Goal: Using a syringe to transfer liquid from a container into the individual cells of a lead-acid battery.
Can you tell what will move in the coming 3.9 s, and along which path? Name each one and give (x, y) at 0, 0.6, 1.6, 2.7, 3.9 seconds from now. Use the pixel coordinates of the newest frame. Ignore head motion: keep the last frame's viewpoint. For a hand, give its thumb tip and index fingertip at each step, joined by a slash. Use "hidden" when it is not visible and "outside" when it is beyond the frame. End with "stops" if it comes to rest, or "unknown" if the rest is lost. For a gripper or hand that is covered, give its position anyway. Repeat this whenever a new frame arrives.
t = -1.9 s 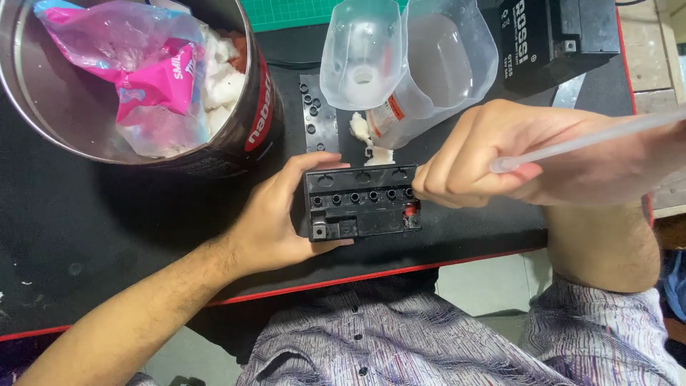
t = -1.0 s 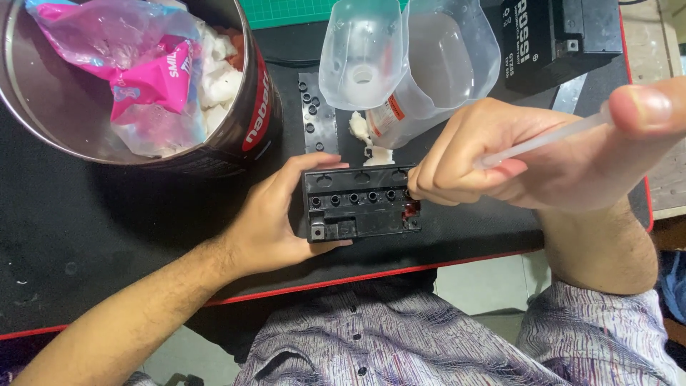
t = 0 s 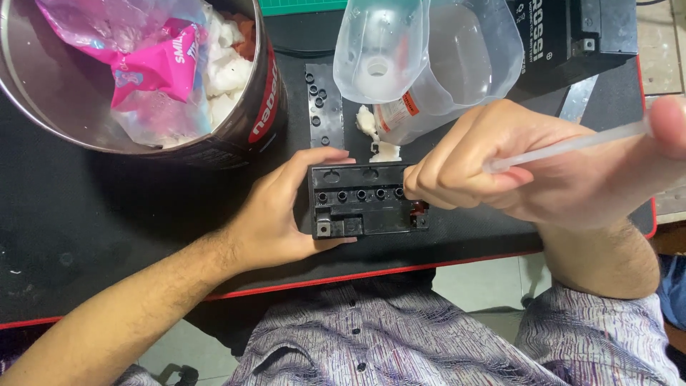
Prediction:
thin translucent syringe with needle: (495, 165) (483, 170) (457, 172) (440, 183) (415, 197)

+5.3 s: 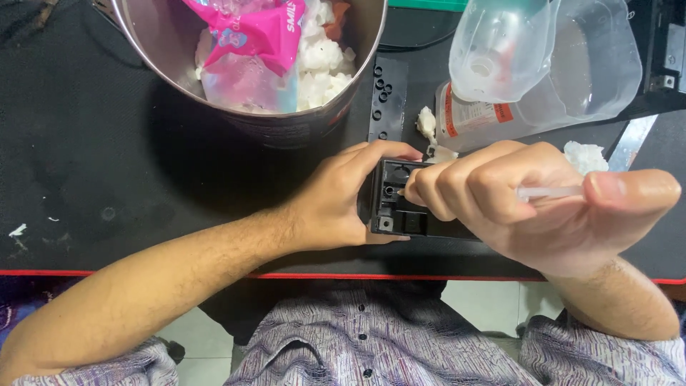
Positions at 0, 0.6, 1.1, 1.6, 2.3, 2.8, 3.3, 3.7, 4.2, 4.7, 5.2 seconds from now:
thin translucent syringe with needle: (521, 193) (517, 201) (644, 243) outside hidden hidden hidden hidden hidden outside outside
left hand: (406, 235)/(413, 158) (415, 239)/(418, 158) (414, 242)/(417, 153) (406, 256)/(382, 146) outside outside outside outside outside outside (676, 32)/outside
right hand: (588, 195)/(541, 205) (538, 200)/(534, 217) outside/(646, 298) outside outside/(669, 131) (657, 103)/(623, 129) (604, 79)/(591, 107) (518, 55)/(519, 73) (611, 83)/(619, 125) (618, 101)/(596, 115) (638, 97)/(623, 108)

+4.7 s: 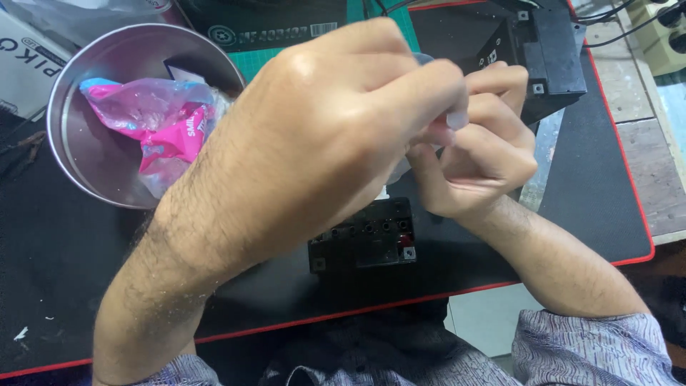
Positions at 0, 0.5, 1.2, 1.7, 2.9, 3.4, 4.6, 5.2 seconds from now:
thin translucent syringe with needle: (446, 124) (462, 125) (468, 120) (470, 117) (487, 115) (493, 115) (503, 104) (474, 110)
left hand: (396, 105)/(430, 120) (390, 102)/(427, 124) (428, 81)/(426, 120) (423, 77)/(411, 127) (405, 76)/(431, 120) (401, 86)/(442, 116) (431, 76)/(492, 65) (395, 91)/(446, 98)
right hand: (412, 141)/(421, 148) (431, 133)/(434, 140) (429, 128)/(451, 149) (423, 128)/(448, 152) (446, 130)/(450, 151) (439, 134)/(451, 145) (428, 140)/(444, 134) (406, 133)/(453, 153)

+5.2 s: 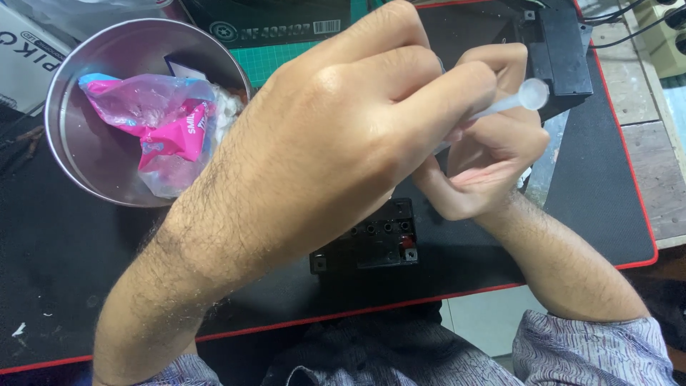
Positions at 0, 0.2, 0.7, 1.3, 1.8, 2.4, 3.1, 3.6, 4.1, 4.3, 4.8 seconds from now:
thin translucent syringe with needle: (479, 112) (482, 111) (481, 109) (465, 115) (466, 106) (455, 112) (534, 92) (536, 76) (454, 179) (409, 219) (390, 223)
left hand: (400, 90)/(451, 99) (401, 94)/(454, 101) (429, 95)/(498, 62) (429, 101)/(485, 70) (424, 89)/(435, 115) (387, 186)/(374, 127) (325, 326)/(308, 206) (346, 274)/(345, 197) (342, 263)/(345, 198) stops
right hand: (409, 134)/(456, 155) (414, 148)/(454, 157) (410, 137)/(444, 153) (408, 133)/(428, 153) (406, 134)/(409, 145) (411, 127)/(422, 124) (469, 84)/(476, 75) (587, 75)/(570, 60) (514, 215)/(540, 196) (447, 219)/(480, 228) (368, 224)/(419, 230)

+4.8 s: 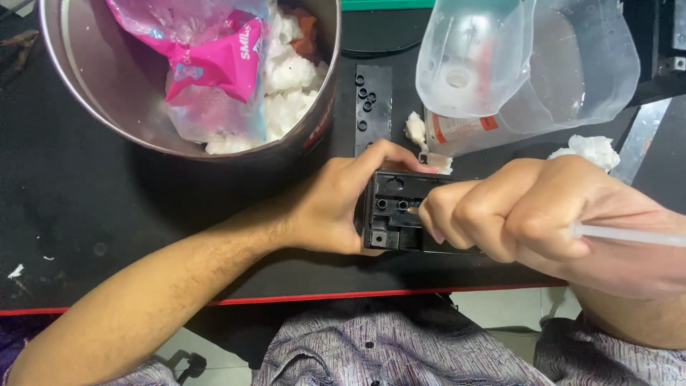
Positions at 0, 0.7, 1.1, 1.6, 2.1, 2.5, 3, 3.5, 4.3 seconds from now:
thin translucent syringe with needle: (577, 229) (532, 225) (535, 217) (530, 208) (572, 198) (545, 198) (552, 195) (593, 188) (564, 189)
right hand: (592, 239)/(589, 238) (607, 256)/(554, 221) (537, 239)/(553, 217) (532, 222)/(549, 214) (561, 207)/(585, 208) (524, 205)/(566, 208) (543, 201)/(571, 205) (561, 207)/(598, 194) (609, 173)/(585, 197)

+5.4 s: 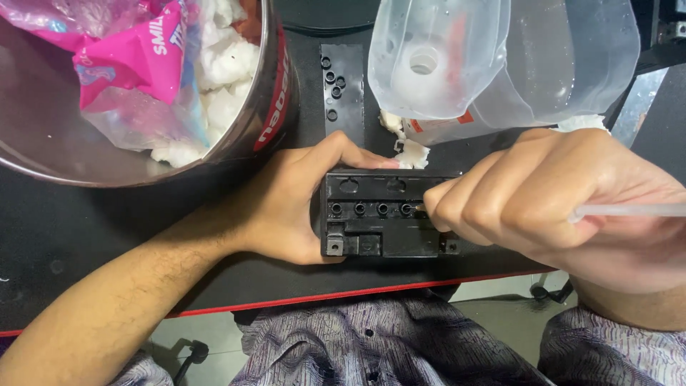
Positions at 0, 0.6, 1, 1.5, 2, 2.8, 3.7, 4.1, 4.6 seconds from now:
thin translucent syringe with needle: (579, 212) (612, 203) (616, 206) (603, 204) (658, 220) (624, 217) outside outside outside
left hand: (374, 249)/(374, 172) (377, 249)/(372, 174) (371, 250)/(375, 171) (375, 249)/(374, 172) (371, 247)/(373, 173) (369, 246)/(374, 173) (361, 293)/(364, 135) (505, 215)/(582, 192) unknown
right hand: (620, 219)/(599, 211) (587, 216)/(628, 205) (589, 220)/(629, 205) (617, 218)/(623, 202) (646, 224)/(671, 221) (638, 219)/(645, 226) outside unknown

